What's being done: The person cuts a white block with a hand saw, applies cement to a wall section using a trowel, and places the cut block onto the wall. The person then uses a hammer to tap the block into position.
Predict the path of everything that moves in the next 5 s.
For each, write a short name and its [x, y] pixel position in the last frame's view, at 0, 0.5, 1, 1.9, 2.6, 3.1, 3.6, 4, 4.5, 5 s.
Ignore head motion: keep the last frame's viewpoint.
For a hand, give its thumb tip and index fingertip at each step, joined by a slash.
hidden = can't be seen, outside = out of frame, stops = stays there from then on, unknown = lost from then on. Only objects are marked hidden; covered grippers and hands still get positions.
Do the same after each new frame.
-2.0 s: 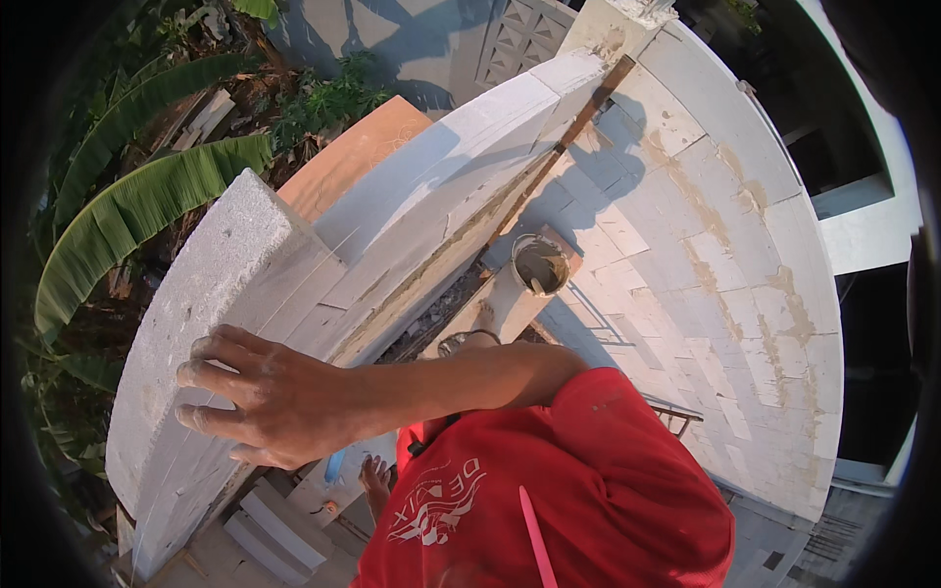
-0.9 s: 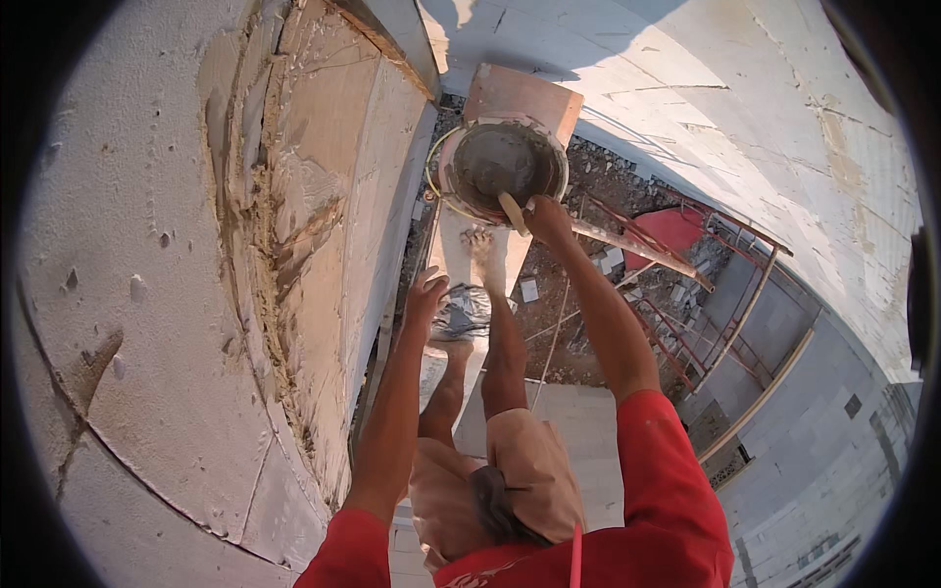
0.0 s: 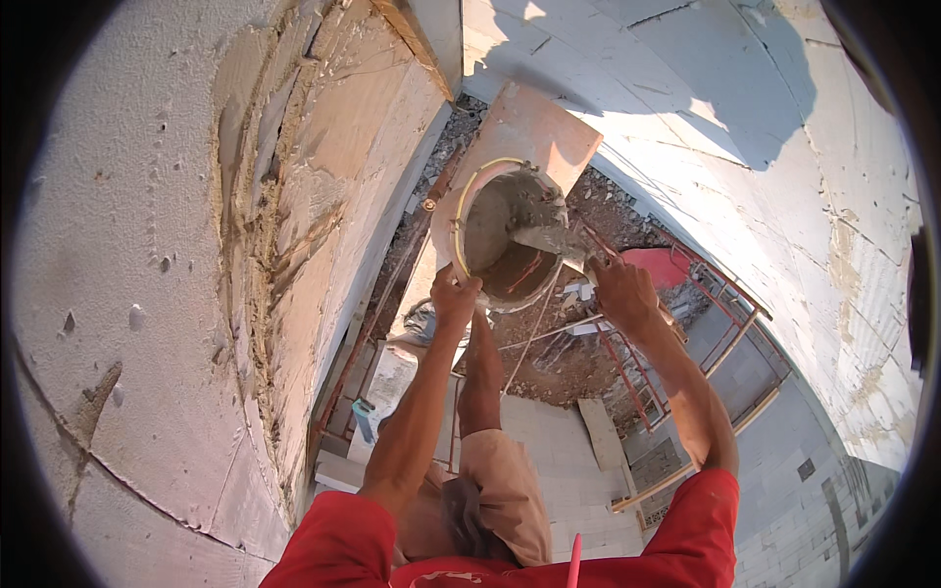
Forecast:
mortar bucket with yellow handle: [506, 235] [457, 419] [386, 565] [317, 562] [348, 528] [362, 495] [353, 493] [357, 493] [361, 494] [349, 495]
trowel with wooden handle: [562, 244] [498, 457] outside hidden hidden hidden hidden hidden hidden hidden
left hand: [479, 280]/[462, 268] [440, 446]/[424, 415] [396, 532]/[392, 522] [380, 549]/[374, 548] [389, 521]/[390, 518] [398, 486]/[392, 482] [389, 488]/[387, 479] [392, 488]/[389, 479] [396, 488]/[392, 481] [389, 487]/[383, 480]
right hand: [602, 286]/[593, 257] [558, 462]/[557, 433] outside/[574, 573] unknown

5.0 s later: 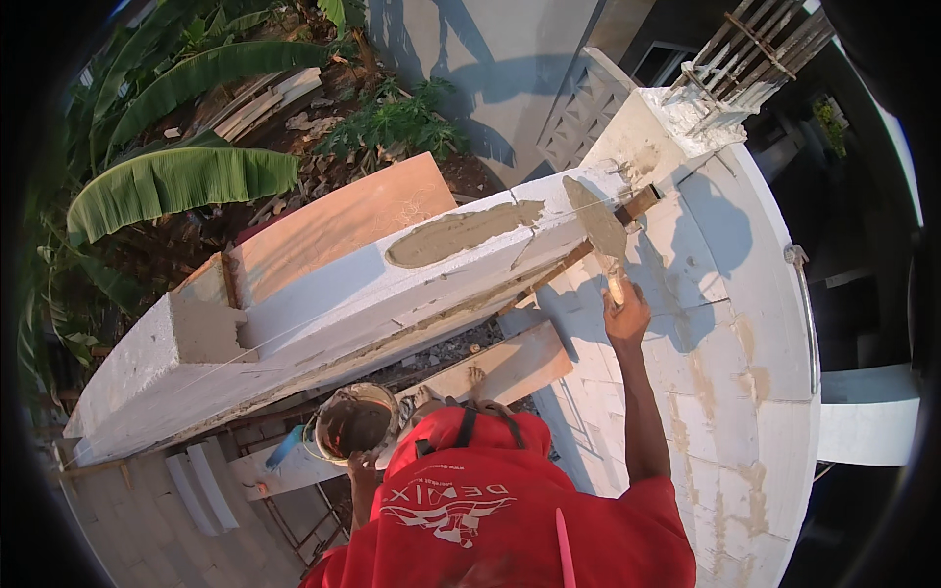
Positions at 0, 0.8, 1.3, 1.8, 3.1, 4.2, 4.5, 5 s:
mortar bucket with yellow handle: [354, 423] [370, 408] [380, 404] [403, 395] [395, 399] [394, 399] [395, 404] [391, 409]
trowel with wooden handle: [603, 232] [575, 237] [573, 330] [427, 379] [637, 176] [613, 174] [622, 181] [653, 142]
left hand: [364, 450]/[359, 446] [372, 436]/[367, 432] [378, 438]/[373, 435] [394, 441]/[390, 432] [385, 438]/[380, 435] [389, 441]/[386, 438] [391, 444]/[388, 441] [391, 449]/[389, 445]
right hand: [606, 290]/[616, 267] [602, 278]/[586, 276] [591, 371]/[585, 366] [458, 392]/[453, 386] [668, 238]/[673, 218] [666, 194]/[662, 184] [667, 165]/[672, 169] [705, 137]/[709, 136]

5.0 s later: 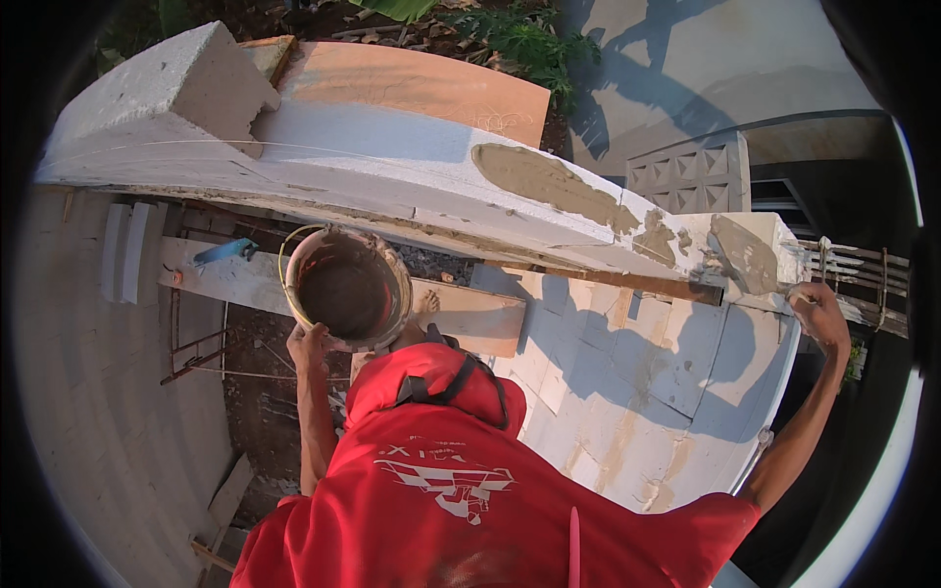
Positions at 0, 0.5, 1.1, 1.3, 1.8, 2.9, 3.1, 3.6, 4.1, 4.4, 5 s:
mortar bucket with yellow handle: [347, 288] [352, 281] [345, 280] [347, 275] [346, 282] [324, 290] [326, 290] [319, 298] [307, 300] [301, 287] [299, 270]
trowel with wooden handle: [753, 262] [410, 284] [382, 314] [406, 308] [576, 153] [566, 183] [565, 174] [511, 150] [583, 136] [462, 258] [420, 254]
left hand: [321, 326]/[321, 320] [320, 324]/[320, 315] [318, 330]/[316, 316] [319, 328]/[317, 312] [321, 327]/[319, 315] [311, 337]/[308, 330] [314, 338]/[310, 326] [309, 344]/[305, 335] [294, 343]/[292, 334] [280, 328]/[280, 319] [270, 304]/[270, 297]
right hand: [792, 301]/[793, 301] [454, 306]/[454, 285] [433, 331]/[437, 316] [461, 331]/[465, 314] [602, 251]/[618, 213] [628, 194]/[638, 201] [630, 185]/[634, 197] [571, 149]/[577, 167] [620, 252]/[622, 234] [478, 343]/[486, 317] [420, 313]/[434, 297]

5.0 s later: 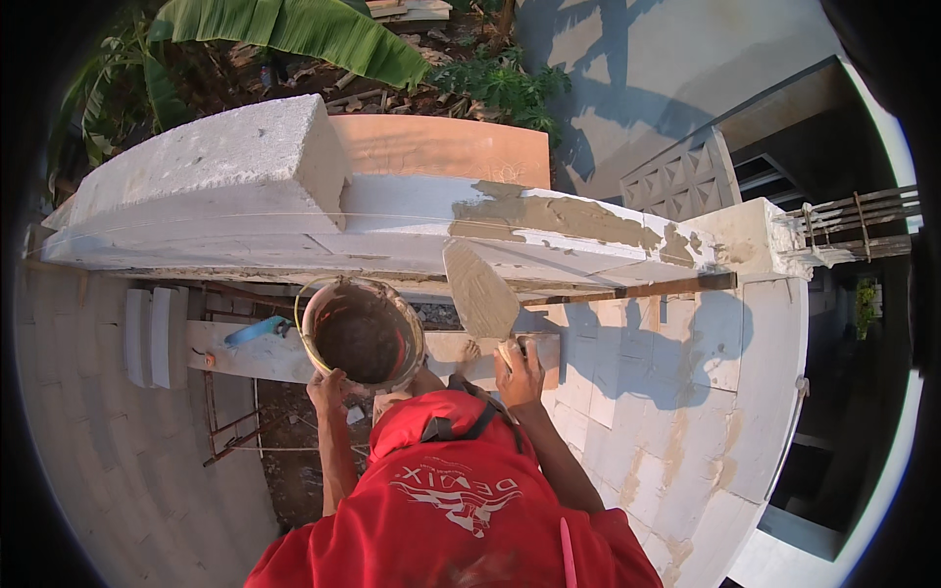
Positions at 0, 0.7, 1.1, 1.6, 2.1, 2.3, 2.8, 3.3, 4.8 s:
mortar bucket with yellow handle: [362, 335] [368, 332] [384, 340] [413, 345] [439, 343] [459, 343] [488, 330] [478, 331] [447, 339]
trowel with wooden handle: [487, 301] [668, 296] [690, 274] [677, 266] [583, 343] [516, 338] [494, 367] [520, 349] [760, 290]
left hand: [338, 371]/[337, 365] [337, 363]/[335, 357] [355, 374]/[350, 366] [387, 384]/[380, 374] [417, 385]/[413, 375] [430, 387]/[427, 374] [459, 371]/[454, 355] [448, 376]/[448, 361] [418, 379]/[412, 368]
right hand: [496, 352]/[507, 336] [641, 345]/[660, 335] [661, 315]/[679, 308] [638, 312]/[656, 300] [590, 388]/[595, 372] [558, 366]/[554, 349] [525, 376]/[519, 371] [568, 381]/[566, 356] [783, 318]/[779, 328]

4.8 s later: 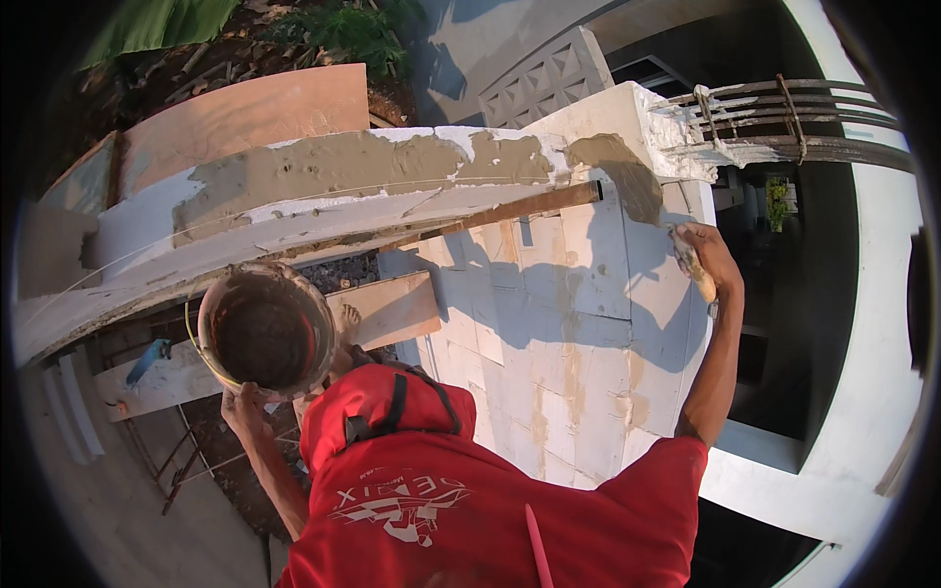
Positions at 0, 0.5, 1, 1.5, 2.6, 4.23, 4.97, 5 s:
mortar bucket with yellow handle: [268, 332] [265, 330] [272, 327] [273, 327] [274, 336] [269, 351] stops
trowel with wooden handle: [643, 198] [497, 303] [301, 352] [389, 317] [637, 190] [600, 185] [292, 343] [282, 352]
left hand: [250, 385]/[243, 374] [250, 379]/[247, 370] [263, 386]/[257, 371] [256, 382]/[253, 368] [258, 392]/[253, 382] [259, 403]/[254, 394] [269, 402]/[262, 396] [268, 405]/[262, 399]
right hand: [680, 233]/[677, 245] [553, 353]/[556, 324] [333, 355]/[329, 346] [461, 355]/[457, 325] [695, 230]/[691, 229] [608, 229]/[588, 226] [332, 347]/[337, 333] [324, 349]/[323, 332]

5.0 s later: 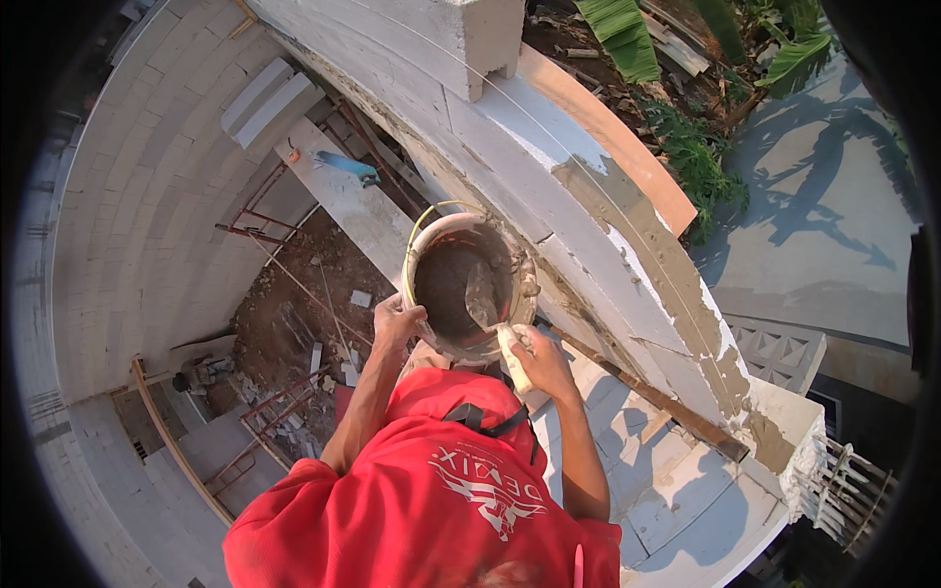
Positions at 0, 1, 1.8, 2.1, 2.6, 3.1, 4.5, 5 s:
mortar bucket with yellow handle: [469, 285] [353, 221] stops
trowel with wooden handle: [487, 306] [412, 244] [412, 244] [412, 244] [412, 244] [412, 244] hidden hidden
white notched concrete block: [448, 32] [448, 32] [448, 32] [448, 32] [448, 32] outside [726, 242] [734, 298]
left hand: [421, 311]/[421, 303] [350, 249]/[347, 250] [393, 258]/[394, 265] [370, 215]/[371, 219] [278, 82]/[277, 77] outside [646, 123]/[757, 120] [700, 227]/[781, 218]
right hand: [515, 342]/[522, 333] [548, 358]/[550, 362] [492, 340]/[501, 347] [488, 311]/[499, 315] [384, 72]/[419, 50] [402, 15]/outside [774, 377]/[831, 272] [762, 416]/[820, 331]

